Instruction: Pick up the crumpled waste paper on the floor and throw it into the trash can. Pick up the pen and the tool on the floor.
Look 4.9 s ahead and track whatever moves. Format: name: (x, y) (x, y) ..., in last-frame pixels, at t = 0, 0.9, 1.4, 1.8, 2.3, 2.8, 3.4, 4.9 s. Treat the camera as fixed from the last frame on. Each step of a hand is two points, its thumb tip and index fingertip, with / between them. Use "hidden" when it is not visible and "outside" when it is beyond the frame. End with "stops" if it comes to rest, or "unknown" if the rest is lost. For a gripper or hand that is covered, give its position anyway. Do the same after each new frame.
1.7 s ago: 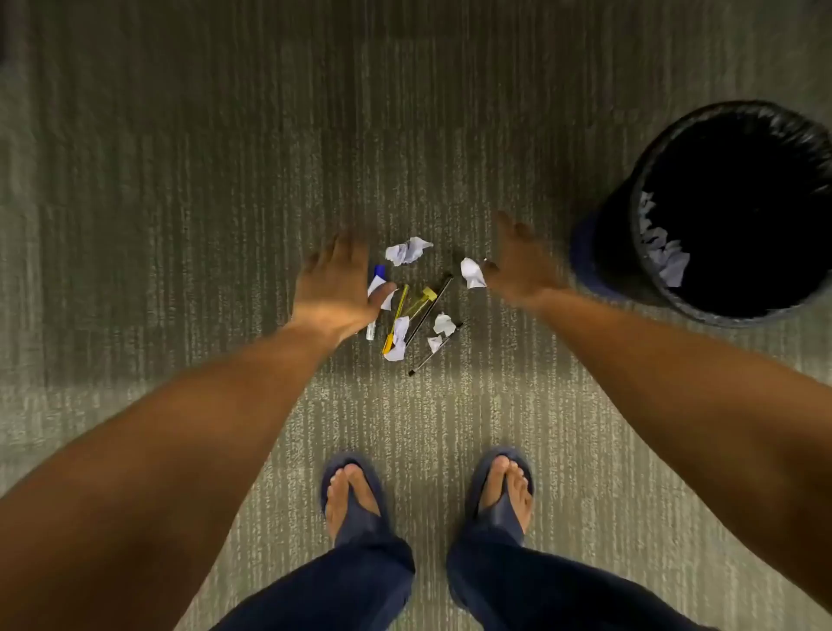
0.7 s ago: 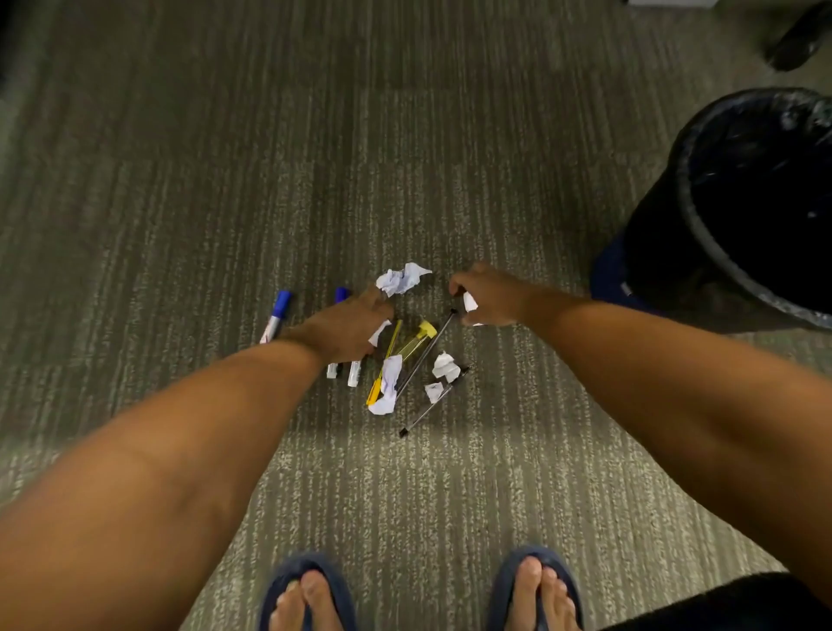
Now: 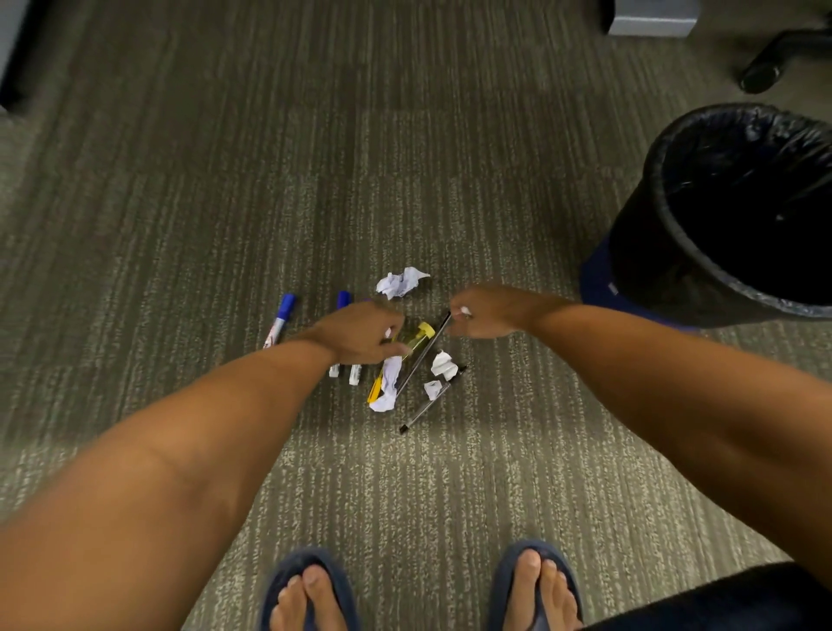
large crumpled white paper: (402, 282) (402, 282) (402, 282) (413, 277) (420, 276) (637, 111) hidden hidden
long crumpled white paper: (387, 385) (420, 348) hidden hidden hidden hidden hidden hidden
crumpled white paper ball: (445, 366) (449, 343) hidden hidden hidden hidden hidden hidden
small crumpled white paper: (433, 389) (433, 389) (433, 389) (432, 389) (452, 288) hidden hidden hidden
left hand: (409, 349)/(388, 340) (414, 354)/(397, 358) (388, 271)/(397, 272) (417, 276)/(411, 261) (412, 278)/(397, 279) (631, 125)/(608, 128) (805, 156)/(743, 123) (298, 342)/(274, 331)
right hand: (447, 326)/(462, 326) (441, 329)/(452, 330) (417, 353)/(439, 346) (430, 392)/(438, 371) (446, 290)/(446, 291) (709, 39)/(701, 63) (817, 110)/(819, 105) (350, 332)/(368, 320)

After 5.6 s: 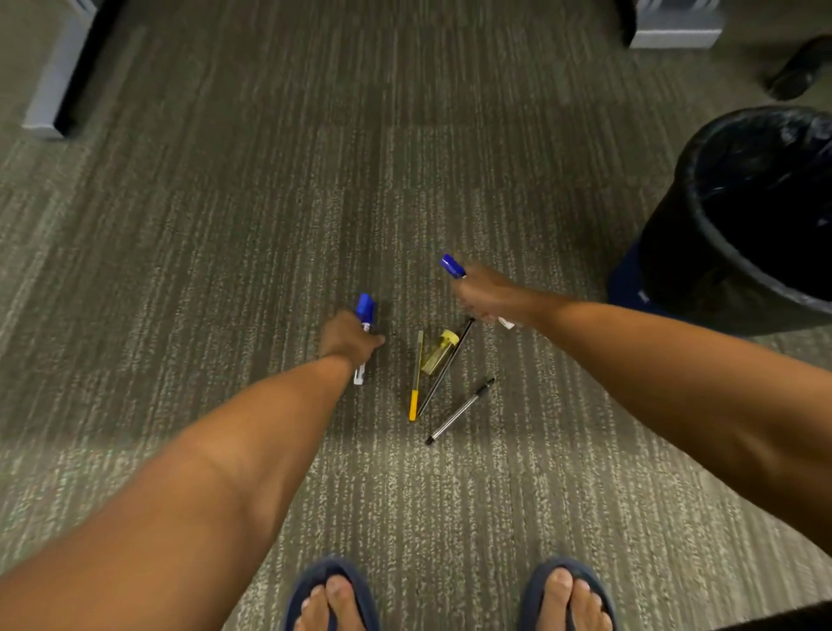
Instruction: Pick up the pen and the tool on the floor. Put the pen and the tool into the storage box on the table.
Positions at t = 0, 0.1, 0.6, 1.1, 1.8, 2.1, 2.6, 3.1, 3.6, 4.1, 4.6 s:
white marker with blue cap: (364, 319) (369, 319) (361, 312) (389, 323) (409, 328) (393, 317) (407, 299) (407, 276) (402, 83) hidden hidden
white marker with blue cap: (363, 345) (368, 346) (372, 317) (398, 327) (421, 332) (403, 321) (417, 304) (418, 269) (418, 1) hidden hidden
white marker with blue cap: (478, 291) (487, 297) (459, 359) (453, 368) (467, 399) (464, 378) (491, 310) (499, 252) (575, 68) hidden hidden
yellow pen: (417, 376) (417, 376) (417, 376) (417, 376) (396, 375) (378, 373) hidden hidden hidden hidden hidden
small clear tool tube with yellow cap: (439, 351) (439, 351) (439, 351) (439, 351) (439, 351) (439, 351) (425, 344) (421, 282) (434, 5) hidden hidden
thin black pen: (446, 366) (446, 366) (446, 366) (442, 379) (461, 346) (469, 333) (485, 307) (496, 251) (566, 54) hidden hidden
clear pen with black cap: (460, 411) (460, 411) (460, 411) (460, 411) (465, 414) (455, 384) (486, 312) (508, 269) (578, 112) hidden hidden
left hand: (384, 337)/(355, 332) (382, 339)/(355, 331) (364, 328)/(359, 330) (405, 347)/(380, 337) (411, 354)/(395, 345) (395, 330)/(380, 330) (434, 323)/(407, 316) (425, 295)/(402, 304) (433, 117)/(406, 154) unknown
right hand: (459, 290)/(455, 291) (465, 297)/(469, 301) (465, 366)/(460, 358) (466, 356)/(447, 357) (476, 414)/(467, 393) (468, 387)/(469, 386) (472, 312)/(471, 311) (478, 252)/(484, 273) (536, 76)/(546, 120) unknown

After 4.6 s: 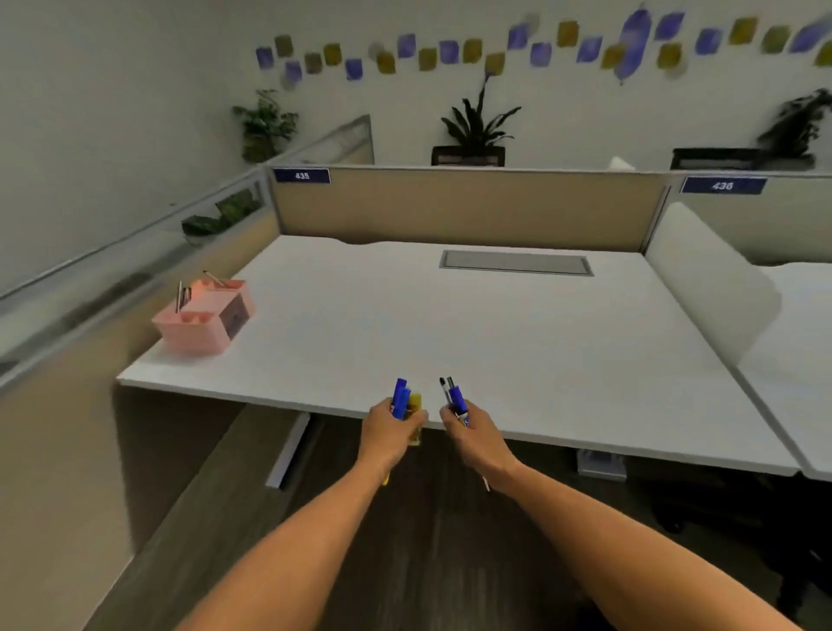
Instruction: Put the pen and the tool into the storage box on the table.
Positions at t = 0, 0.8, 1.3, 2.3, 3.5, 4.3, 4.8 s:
white marker with blue cap: (398, 397) (201, 299) (143, 260) (169, 280) (180, 307) stops
white marker with blue cap: (403, 405) (205, 302) (152, 263) (178, 288) (176, 314) stops
white marker with blue cap: (463, 414) (274, 301) (239, 260) (221, 242) (220, 258) (219, 263) hidden
yellow pen: (389, 468) (202, 337) (175, 290) hidden hidden hidden hidden
small clear tool tube with yellow cap: (415, 418) (179, 270) (152, 228) (147, 223) (132, 242) hidden hidden
thin black pen: (455, 407) (267, 298) (233, 259) (215, 238) (214, 255) hidden hidden
clear pen with black cap: (464, 433) (274, 313) (239, 270) (218, 248) (214, 261) hidden hidden
left hand: (429, 413)/(418, 407) (231, 298)/(217, 302) (176, 255)/(158, 266) (191, 268)/(182, 283) (168, 296)/(159, 289) (166, 288)/(163, 292) (166, 273)/(168, 276)
right hand: (443, 411)/(442, 415) (254, 300)/(260, 307) (214, 253)/(220, 266) (205, 235)/(205, 243) (204, 255)/(205, 261) (203, 261)/(204, 262) (204, 262)/(205, 265)

